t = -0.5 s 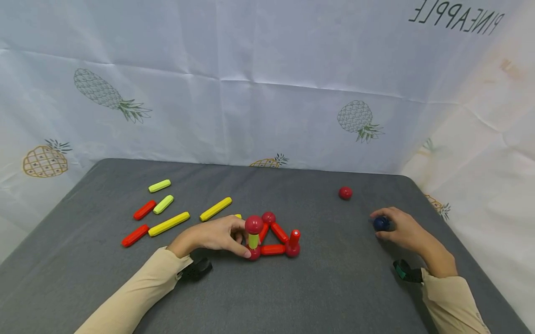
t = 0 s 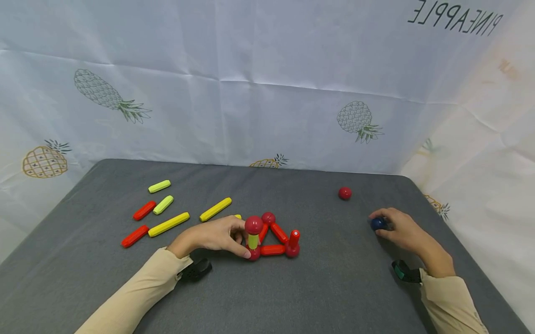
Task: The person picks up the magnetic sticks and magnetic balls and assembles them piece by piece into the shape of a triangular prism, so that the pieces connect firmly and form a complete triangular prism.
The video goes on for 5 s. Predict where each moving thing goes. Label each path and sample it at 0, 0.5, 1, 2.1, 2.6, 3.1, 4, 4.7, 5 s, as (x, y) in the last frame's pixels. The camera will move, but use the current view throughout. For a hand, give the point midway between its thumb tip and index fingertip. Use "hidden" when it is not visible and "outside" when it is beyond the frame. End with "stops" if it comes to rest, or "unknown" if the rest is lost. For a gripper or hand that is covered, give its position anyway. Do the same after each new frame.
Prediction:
dark blue magnetic ball: (379, 224) (371, 221) (359, 218) (324, 220) (311, 221) (302, 224) stops
left hand: (250, 254) (250, 254) (250, 254) (250, 253) (250, 254) (250, 254) (243, 240) (227, 219) (229, 222)
right hand: (375, 228) (367, 223) (355, 221) (319, 225) (306, 227) (297, 232) (293, 245) (288, 254) (290, 254)

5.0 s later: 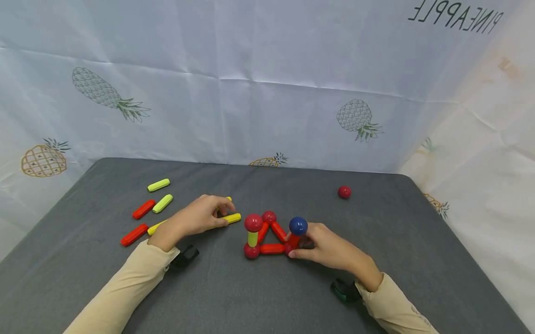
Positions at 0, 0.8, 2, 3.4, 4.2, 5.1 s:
long yellow magnetic stick: (230, 219) (229, 225) (241, 237) (273, 239) (273, 230) (274, 229)
triangular magnetic stick-and-ball frame: (271, 238) (277, 227) (278, 227) (275, 229) stops
left hand: (228, 221) (233, 223) (240, 235) (265, 248) (262, 219) (245, 213)

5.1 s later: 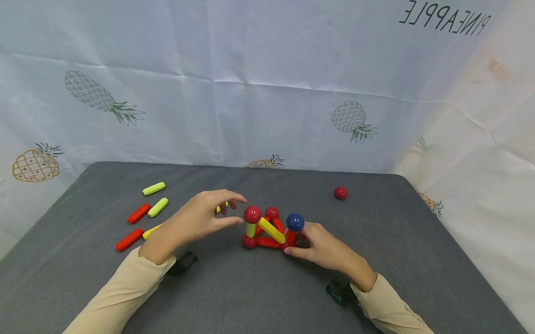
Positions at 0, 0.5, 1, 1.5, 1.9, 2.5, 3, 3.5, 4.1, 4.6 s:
short light green magnetic stick: (158, 207) (158, 207) (158, 207) (158, 207) (158, 207) (159, 207) (172, 203) (175, 202) (183, 199) (193, 199)
left hand: (241, 215) (215, 204) (194, 199) (184, 199) (176, 202) (163, 206) (173, 206) (177, 206) (187, 202) (197, 202)

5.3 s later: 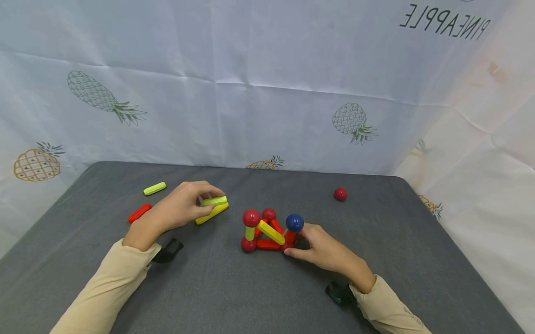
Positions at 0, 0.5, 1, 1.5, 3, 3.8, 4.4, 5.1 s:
dark blue magnetic ball: (294, 223) (292, 226) (289, 228) (288, 228) (290, 226) (293, 223) (294, 220) (298, 213)
short light green magnetic stick: (214, 201) (227, 200) (240, 204) (256, 210) (268, 226) (272, 225) (274, 224) (279, 218)
left hand: (216, 205) (228, 204) (241, 208) (255, 217) (258, 222) (215, 200) (177, 215) (153, 226)
right hand: (284, 248) (281, 251) (278, 253) (277, 253) (278, 249) (282, 246) (285, 245) (294, 238)

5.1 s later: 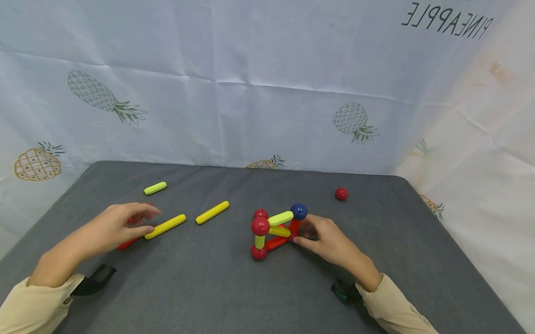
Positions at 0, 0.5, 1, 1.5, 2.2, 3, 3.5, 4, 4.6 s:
dark blue magnetic ball: (298, 212) (299, 212) (299, 212) (297, 212) (278, 202) (266, 200) (261, 199) stops
long yellow magnetic stick: (278, 231) (279, 231) (279, 231) (279, 232) (273, 230) (267, 227) (269, 225) stops
short red magnetic stick: (129, 242) (129, 242) (135, 236) (142, 230) (171, 230) (205, 232) (230, 235) (244, 240) (250, 244)
triangular magnetic stick-and-ball frame: (272, 234) (272, 234) (272, 234) (271, 235) (262, 237) (261, 237) (263, 237) (265, 237) (268, 237)
left hand: (154, 226) (145, 235) (140, 240) (146, 237) (174, 235) (208, 237) (234, 242) (248, 246) (256, 248)
right hand: (295, 238) (288, 254) (265, 259) (262, 263) (266, 268) (272, 262) (279, 254) (281, 253) (282, 250)

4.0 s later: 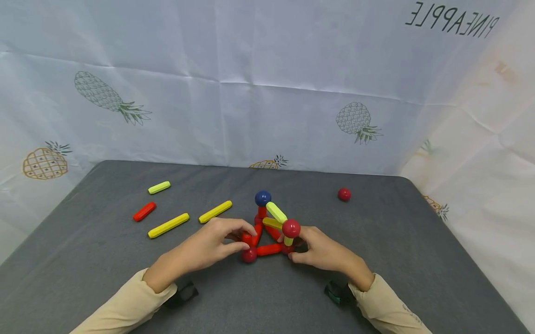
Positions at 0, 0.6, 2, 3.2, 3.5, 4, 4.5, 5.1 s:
red magnetic ball: (344, 195) (344, 195) (344, 195) (341, 196) (339, 197) (335, 199) (327, 202) (321, 203)
left hand: (250, 246) (259, 247) (255, 259) stops
right hand: (283, 252) (285, 250) (324, 215) (339, 199) (338, 200) (333, 201) (325, 205) (317, 208)

